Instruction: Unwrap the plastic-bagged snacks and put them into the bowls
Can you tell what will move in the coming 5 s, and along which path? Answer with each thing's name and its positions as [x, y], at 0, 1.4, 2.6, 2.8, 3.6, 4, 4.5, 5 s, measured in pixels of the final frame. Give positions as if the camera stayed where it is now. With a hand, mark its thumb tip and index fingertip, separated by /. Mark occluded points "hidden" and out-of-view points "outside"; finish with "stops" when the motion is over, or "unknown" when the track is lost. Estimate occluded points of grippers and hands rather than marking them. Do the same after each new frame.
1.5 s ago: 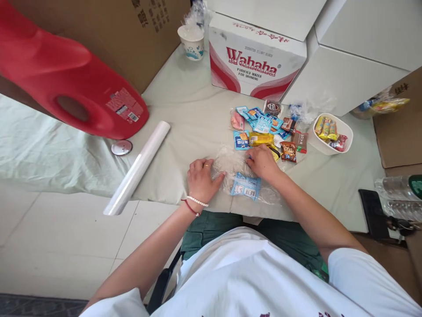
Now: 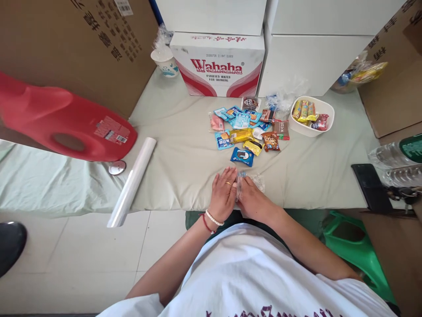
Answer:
light blue snack packet: [240, 183] [300, 147] hidden hidden [325, 111] stops
clear plastic wrap sheet: [249, 182] [301, 147] hidden hidden [325, 111] stops
clear plastic wrap sheet: [292, 90] [292, 90] [296, 85] [297, 86] [283, 207] [243, 182] [227, 179] [241, 179]
left hand: [234, 184]/[239, 171] [239, 191]/[248, 179] [216, 190]/[221, 182] [216, 189]/[221, 184] [270, 191]/[269, 193] [218, 171]/[221, 172] [194, 181]/[182, 173] [221, 189]/[218, 168]
right hand: [237, 197]/[230, 192] [305, 150]/[307, 141] [306, 78]/[307, 83] [313, 91]/[309, 92] [299, 192]/[296, 203] [265, 181]/[267, 168] [257, 167]/[259, 161] [279, 165]/[279, 165]

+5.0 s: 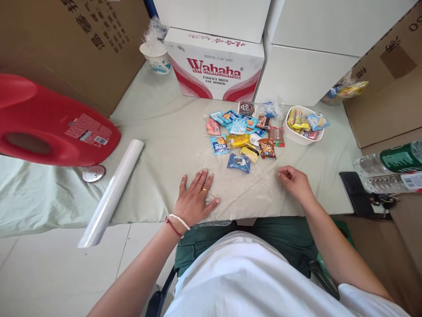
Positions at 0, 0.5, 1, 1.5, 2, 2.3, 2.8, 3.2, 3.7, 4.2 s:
yellow snack packet: [238, 140] [242, 141] [241, 179] [231, 187] [231, 187] [231, 187] [229, 183] [227, 182] [227, 182] [220, 180]
clear plastic wrap sheet: [237, 187] [238, 191] [238, 195] [237, 200] [235, 192] [230, 190] [230, 186] [226, 181] [229, 181] [216, 182]
right hand: [276, 172]/[276, 172] [248, 145]/[242, 136] [248, 186]/[242, 172] [256, 221]/[252, 202] [258, 181]/[250, 181] [253, 169]/[248, 172] [257, 173]/[248, 172] [255, 174]/[246, 176] [239, 156]/[236, 143] [232, 182]/[223, 181]

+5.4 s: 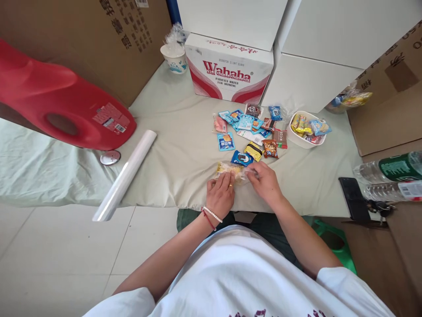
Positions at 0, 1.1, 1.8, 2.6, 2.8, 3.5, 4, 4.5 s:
yellow snack packet: [229, 170] [323, 111] [309, 118] stops
clear plastic wrap sheet: [233, 172] [323, 110] [308, 118] stops
clear plastic wrap sheet: [282, 110] [282, 110] [282, 110] [262, 185] [268, 191] [226, 189] [227, 184] [236, 192]
left hand: [231, 186]/[234, 174] [202, 187]/[205, 183] [202, 187]/[205, 184] [249, 179]/[257, 184] [263, 185]/[260, 192] [195, 169]/[198, 173] [212, 183]/[210, 171] [216, 200]/[210, 172]
right hand: [245, 172]/[243, 171] [331, 107]/[331, 102] [317, 105]/[317, 108] [271, 178]/[266, 183] [279, 184]/[272, 186] [250, 175]/[248, 176] [253, 168]/[249, 172] [276, 175]/[274, 177]

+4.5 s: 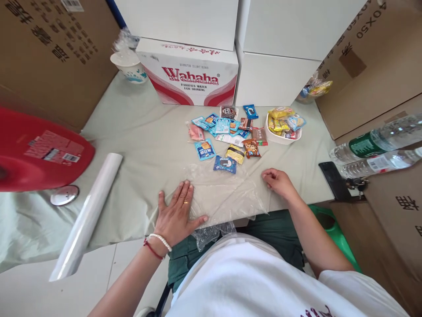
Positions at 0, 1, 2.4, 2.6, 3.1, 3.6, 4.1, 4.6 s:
brown-orange snack packet: [251, 149] [232, 151] [215, 192] [215, 192] [215, 192] [215, 192] [217, 187] [213, 196]
clear plastic wrap sheet: [226, 199] [223, 200] [212, 200] [211, 200] [205, 185] [202, 188] [221, 180] [208, 191]
left hand: [205, 214]/[194, 185] [205, 216]/[195, 188] [199, 234]/[215, 224] [200, 223]/[207, 220] [190, 187]/[184, 183] [171, 194]/[164, 180] [209, 189]/[215, 180] [196, 188]/[188, 175]
right hand: [261, 173]/[261, 175] [232, 160]/[235, 147] [249, 218]/[237, 217] [242, 206]/[233, 207] [226, 170]/[221, 159] [215, 170]/[208, 159] [216, 169]/[213, 168] [219, 191]/[209, 195]

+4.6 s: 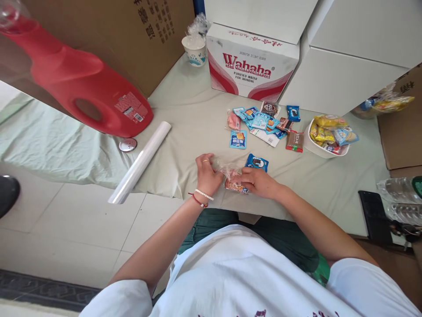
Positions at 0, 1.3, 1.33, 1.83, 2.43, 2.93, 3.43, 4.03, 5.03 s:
brown-orange snack packet: [236, 183] [233, 180] [234, 180] [237, 173] [227, 170] [240, 165] [336, 139] [379, 139] [379, 139]
white bowl of snacks: [328, 138] [328, 138] [328, 138] [328, 138] [328, 138] [328, 138] [328, 138] [328, 137] [363, 134]
clear plastic wrap sheet: [231, 178] [226, 180] [227, 179] [246, 177] [227, 170] [239, 165] [336, 139] [379, 139] [379, 139]
left hand: [220, 172]/[217, 157] [223, 177]/[216, 178] [224, 177]/[218, 177] [239, 189]/[245, 174] [231, 190]/[239, 176] [208, 182]/[212, 179] [214, 180]/[219, 177] stops
right hand: [241, 181]/[230, 182] [238, 186]/[227, 188] [237, 185]/[227, 188] [256, 180]/[258, 170] [230, 167]/[224, 166] [239, 169]/[238, 164] [350, 135]/[350, 134] [345, 150]/[351, 139] [354, 142]/[347, 143]

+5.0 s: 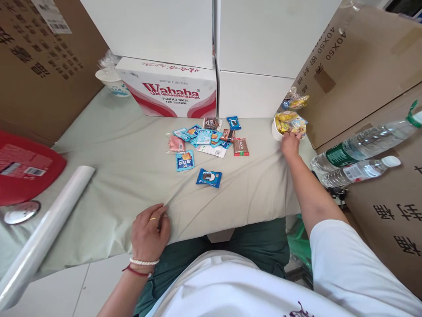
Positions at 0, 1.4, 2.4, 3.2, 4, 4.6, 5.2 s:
paper bowl with blue print: [113, 81] [109, 106] [172, 194] [169, 178] [156, 162] stops
crumpled clear plastic wrap: hidden hidden [207, 185] [200, 183] [249, 193] [230, 202] [219, 196]
left hand: [163, 218]/[167, 210] [104, 115]/[110, 113] [138, 113]/[119, 94] [143, 187]/[155, 184] [152, 171]/[155, 159] [224, 201]/[220, 201] [200, 200]/[197, 199]
right hand: [283, 136]/[280, 137] [258, 195]/[257, 179] [256, 192]/[255, 180] [202, 188]/[194, 184] [252, 198]/[254, 201] [237, 199]/[238, 200] [243, 196]/[243, 198]

